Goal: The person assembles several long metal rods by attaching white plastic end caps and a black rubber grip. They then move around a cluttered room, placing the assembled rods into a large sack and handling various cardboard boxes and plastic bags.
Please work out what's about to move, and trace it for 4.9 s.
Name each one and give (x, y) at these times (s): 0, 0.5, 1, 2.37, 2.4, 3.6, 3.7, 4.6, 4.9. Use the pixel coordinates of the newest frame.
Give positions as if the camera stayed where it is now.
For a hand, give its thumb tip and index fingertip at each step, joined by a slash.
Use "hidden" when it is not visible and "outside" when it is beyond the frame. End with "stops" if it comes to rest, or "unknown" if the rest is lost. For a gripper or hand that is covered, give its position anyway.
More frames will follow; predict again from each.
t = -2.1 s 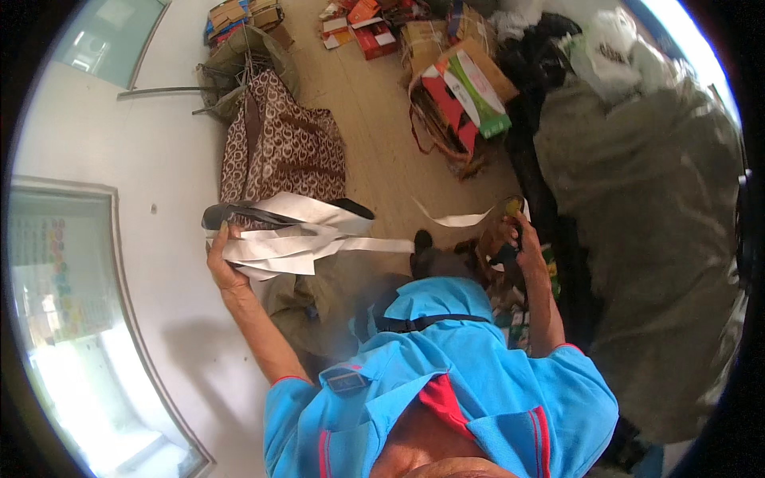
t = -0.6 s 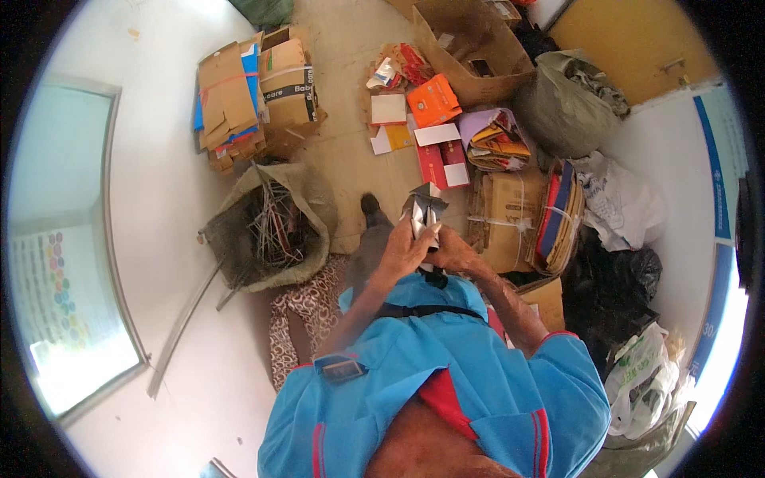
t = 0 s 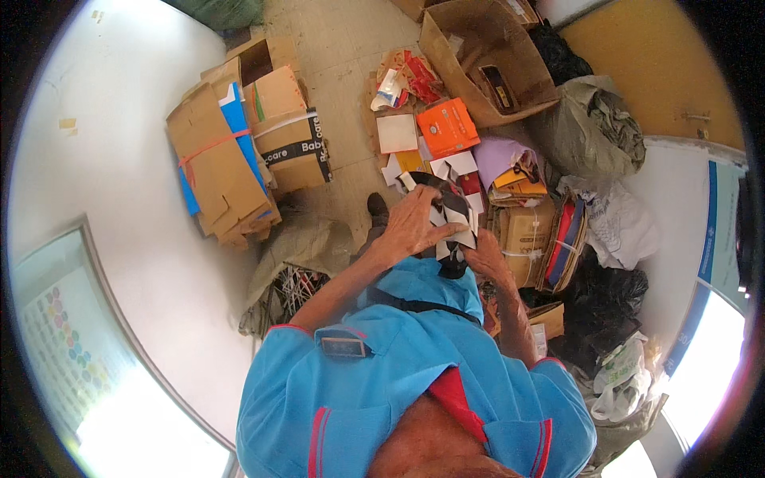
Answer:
bundle of white and black strips: (447, 217) (423, 131) (403, 77) outside outside hidden hidden hidden hidden
left hand: (461, 233)/(440, 196) (430, 95)/(423, 75) (378, 7)/(389, 15) outside outside outside outside outside unknown
right hand: (459, 244)/(459, 235) (414, 106)/(420, 101) (373, 24)/(383, 27) outside outside outside outside unknown

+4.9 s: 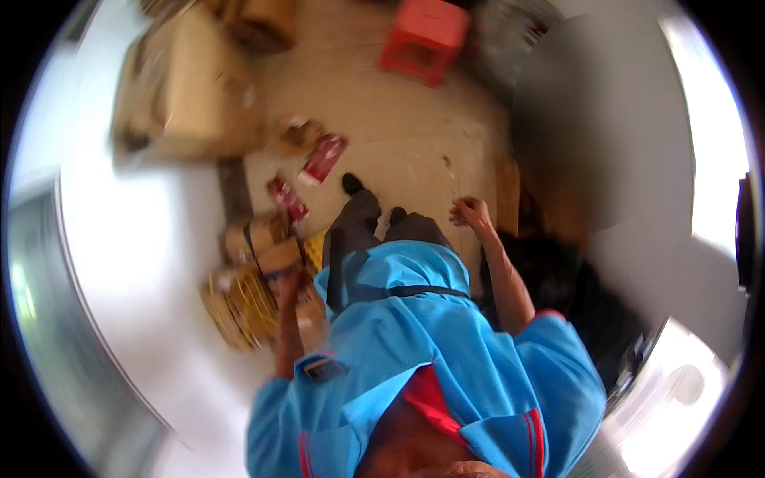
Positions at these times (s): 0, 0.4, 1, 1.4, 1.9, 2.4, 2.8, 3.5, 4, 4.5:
flattened red carton: (287, 198) (287, 198) (287, 198) (295, 193) (322, 215) (357, 255) (362, 253) (359, 257) (338, 250) (385, 316)
flattened red carton with white flap: (323, 159) (323, 159) (323, 159) (323, 159) (323, 159) (311, 177) (330, 160) (320, 176) (318, 250) (361, 325)
small open cardboard box: (296, 134) (296, 134) (296, 134) (296, 134) (295, 138) (328, 162) (323, 169) (318, 182) (303, 251) (364, 327)
yellow egg tray: (316, 249) (316, 249) (316, 249) (316, 249) (316, 249) (316, 249) (316, 249) (325, 254) (315, 285) (326, 310)
left hand: (300, 266)/(302, 266) (322, 261)/(325, 260) (297, 206)/(284, 207) (289, 194)/(274, 199) (319, 219)/(320, 223) (353, 260)/(356, 262) (358, 258)/(362, 254) (357, 262)/(357, 261) (357, 262)/(354, 261) (382, 298)/(377, 293)
right hand: (457, 195)/(454, 200) (373, 138)/(379, 140) (305, 125)/(312, 117) (313, 121)/(314, 117) (314, 128)/(316, 125) (325, 140)/(319, 138) (329, 149)/(321, 149) (320, 160)/(312, 159) (309, 230)/(305, 231) (346, 309)/(343, 312)

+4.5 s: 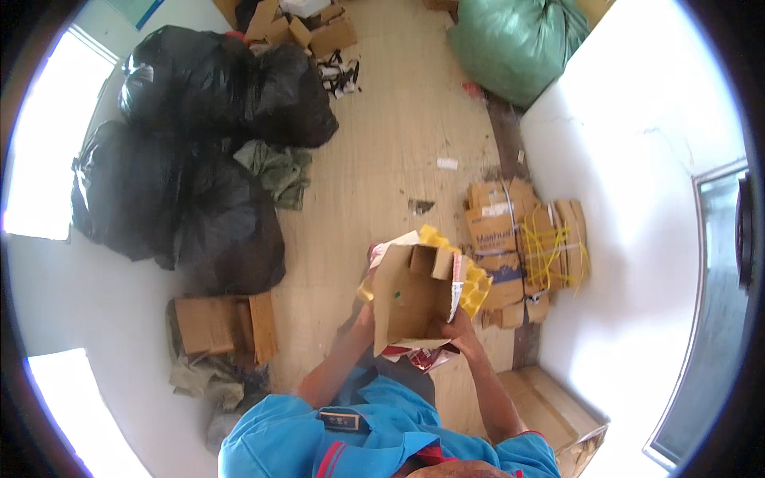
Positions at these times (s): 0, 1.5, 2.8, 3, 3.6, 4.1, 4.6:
flattened red carton with white flap: (421, 356) (399, 2) hidden hidden hidden hidden hidden
small open cardboard box: (416, 296) outside hidden hidden hidden hidden hidden
yellow egg tray: (460, 277) outside hidden hidden hidden hidden hidden
left hand: (389, 294)/(394, 291) outside (447, 73)/(448, 73) (460, 97)/(460, 98) (402, 205)/(405, 207) (409, 265)/(408, 262) (261, 419)/(264, 416)
right hand: (436, 319)/(440, 302) outside outside (348, 21)/(350, 24) (302, 117)/(307, 115) (230, 242)/(236, 239) (203, 287)/(213, 275)

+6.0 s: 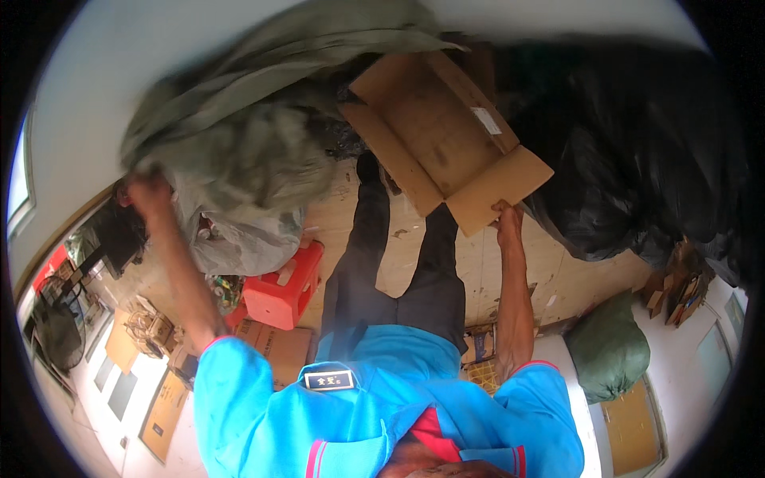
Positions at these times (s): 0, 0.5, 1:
olive green woven sack: (245, 125) (189, 158) (249, 139)
long open cardboard box: (442, 131) (456, 133) (481, 186)
left hand: (151, 163)/(138, 153) (136, 195)/(133, 189) (273, 98)/(267, 87)
right hand: (496, 202)/(496, 195) (504, 222)/(503, 221) (512, 287)/(512, 285)

